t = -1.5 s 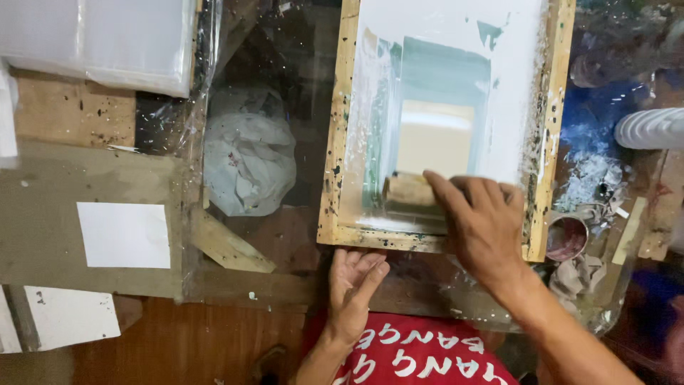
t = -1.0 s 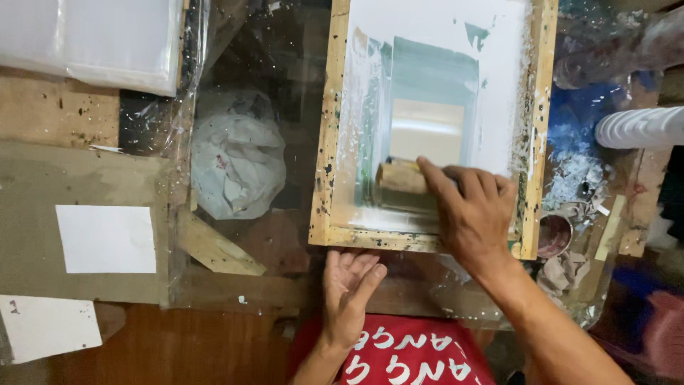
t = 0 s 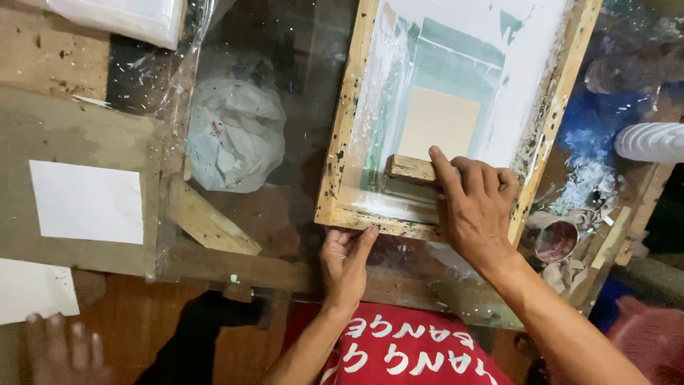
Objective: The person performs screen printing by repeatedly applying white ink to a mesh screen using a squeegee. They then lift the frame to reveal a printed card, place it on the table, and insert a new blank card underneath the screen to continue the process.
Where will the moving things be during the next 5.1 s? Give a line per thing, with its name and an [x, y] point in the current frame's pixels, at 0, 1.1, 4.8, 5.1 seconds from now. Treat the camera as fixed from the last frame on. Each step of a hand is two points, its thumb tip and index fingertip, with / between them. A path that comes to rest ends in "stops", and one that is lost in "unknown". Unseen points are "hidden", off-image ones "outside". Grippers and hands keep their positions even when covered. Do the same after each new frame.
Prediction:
wooden squeegee: [436, 174] [430, 165] [597, 211] [514, 86]
wood-framed printing screen: [449, 105] [443, 105] [532, 93] [473, 90]
left hand: [379, 231]/[368, 226] [380, 232]/[369, 227] [348, 272]/[319, 225] [393, 275]/[365, 247]
right hand: [441, 192]/[437, 154] [436, 184]/[435, 149] [590, 266]/[626, 211] [524, 114]/[527, 87]

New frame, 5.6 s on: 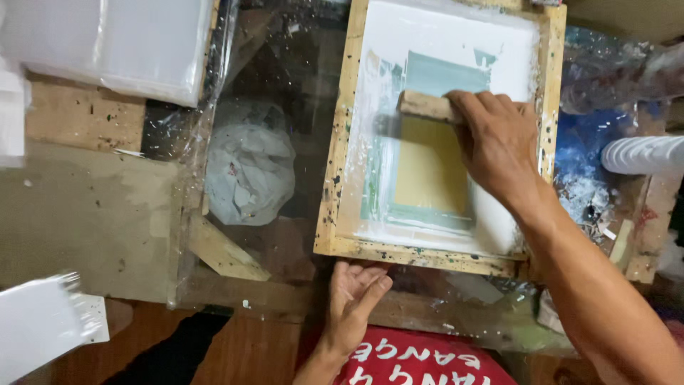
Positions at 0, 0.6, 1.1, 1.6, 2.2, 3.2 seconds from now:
wooden squeegee: [444, 109] [433, 230] [453, 21] [428, 170] [426, 213] [433, 145]
wood-framed printing screen: [444, 128] [440, 125] [438, 123] [437, 127] [434, 130] [430, 135]
left hand: [386, 287]/[365, 281] [390, 281]/[364, 279] [386, 277]/[370, 265] [384, 273]/[368, 264] [388, 275]/[372, 259] [381, 254]/[373, 257]
right hand: [454, 126]/[450, 107] [449, 245]/[438, 215] [467, 52]/[459, 19] [437, 181]/[426, 159] [438, 223]/[431, 197] [446, 158]/[436, 142]

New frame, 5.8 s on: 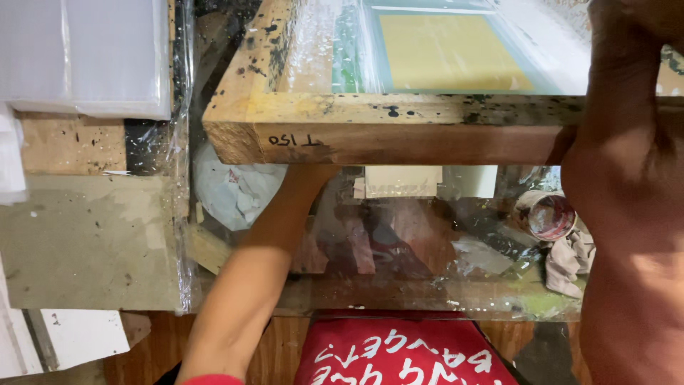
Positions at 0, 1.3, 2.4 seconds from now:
wooden squeegee: hidden [426, 210] [404, 92]
left hand: [346, 158]/[351, 145] [373, 272]/[357, 260] [364, 248]/[360, 249]

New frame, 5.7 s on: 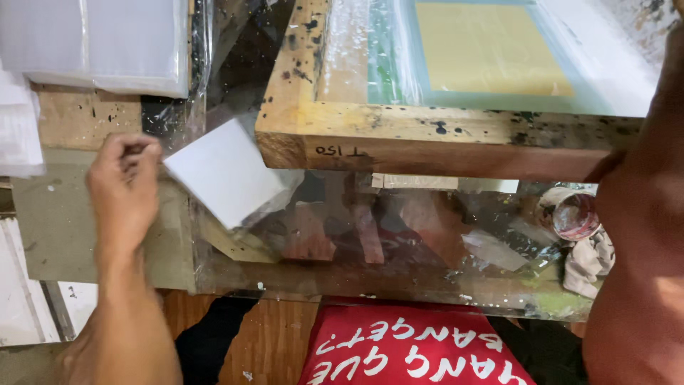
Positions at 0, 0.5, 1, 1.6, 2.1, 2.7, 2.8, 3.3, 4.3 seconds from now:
wooden squeegee: hidden hidden outside [469, 87] [433, 57] [425, 205] [425, 168] [427, 65] [417, 184]
wood-framed printing screen: hidden hidden [479, 33] [434, 82] [433, 91] [431, 89] [430, 86] [430, 89] [422, 92]
white printed card: [227, 173] [202, 176] [202, 176] hidden hidden hidden hidden hidden hidden
left hand: [156, 155]/[158, 150] [400, 198]/[377, 173] [403, 191]/[383, 201] [390, 272]/[365, 255] [390, 264]/[366, 250] [388, 257]/[369, 233] [388, 258]/[366, 247] [382, 241]/[370, 240] [380, 231]/[375, 226]

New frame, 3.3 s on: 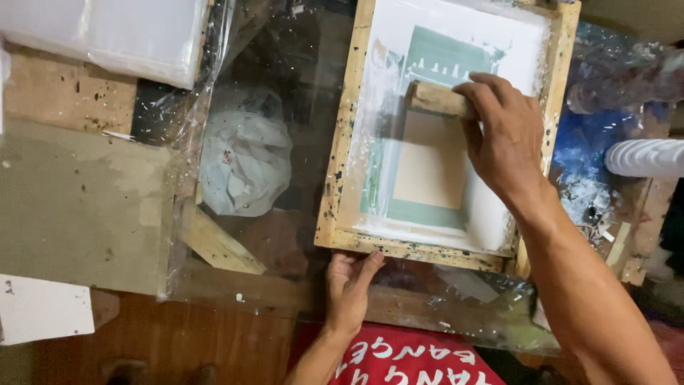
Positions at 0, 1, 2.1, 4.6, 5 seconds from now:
wooden squeegee: [451, 102] [421, 212] outside outside outside
wood-framed printing screen: [444, 123] [434, 124] [528, 73] [540, 76] [531, 78]
left hand: [379, 263]/[365, 260] [375, 252]/[369, 246] [331, 116]/[306, 121] [419, 226]/[411, 187] [416, 221]/[400, 197]
right hand: [466, 112]/[459, 95] [435, 226]/[424, 210] outside outside/[682, 165] outside/[662, 207]

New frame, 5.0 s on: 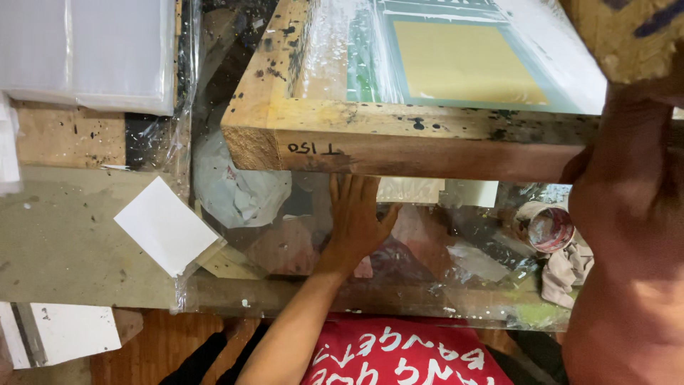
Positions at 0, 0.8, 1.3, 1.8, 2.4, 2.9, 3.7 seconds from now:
wooden squeegee: [636, 37] [458, 189] outside [409, 97] [407, 230] [409, 60] [404, 96]
wood-framed printing screen: [454, 51] [426, 110] [417, 112] [413, 114] stops
left hand: [399, 209]/[379, 187] [383, 312]/[343, 263] [373, 286]/[355, 269] [374, 281]/[358, 264] [377, 277]/[361, 260] [374, 264]/[360, 258] [369, 253]/[360, 254]
right hand: [666, 102]/[600, 159] [491, 218]/[475, 177] [434, 17]/outside [418, 105]/[414, 93] [423, 239]/[413, 218] [425, 78]/[412, 52] [420, 108]/[412, 92]

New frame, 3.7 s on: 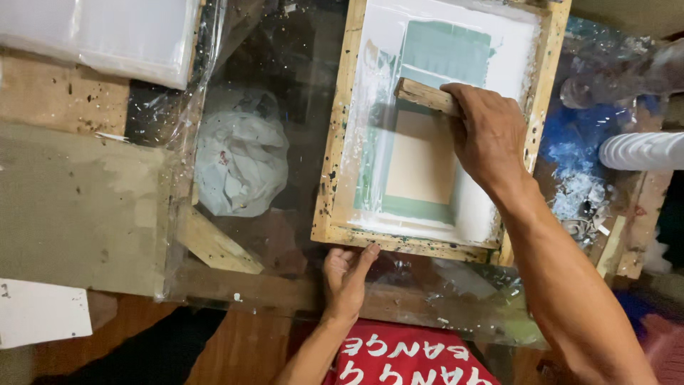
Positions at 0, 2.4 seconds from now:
left hand: [375, 254]/[365, 254] [362, 90]/[368, 104]

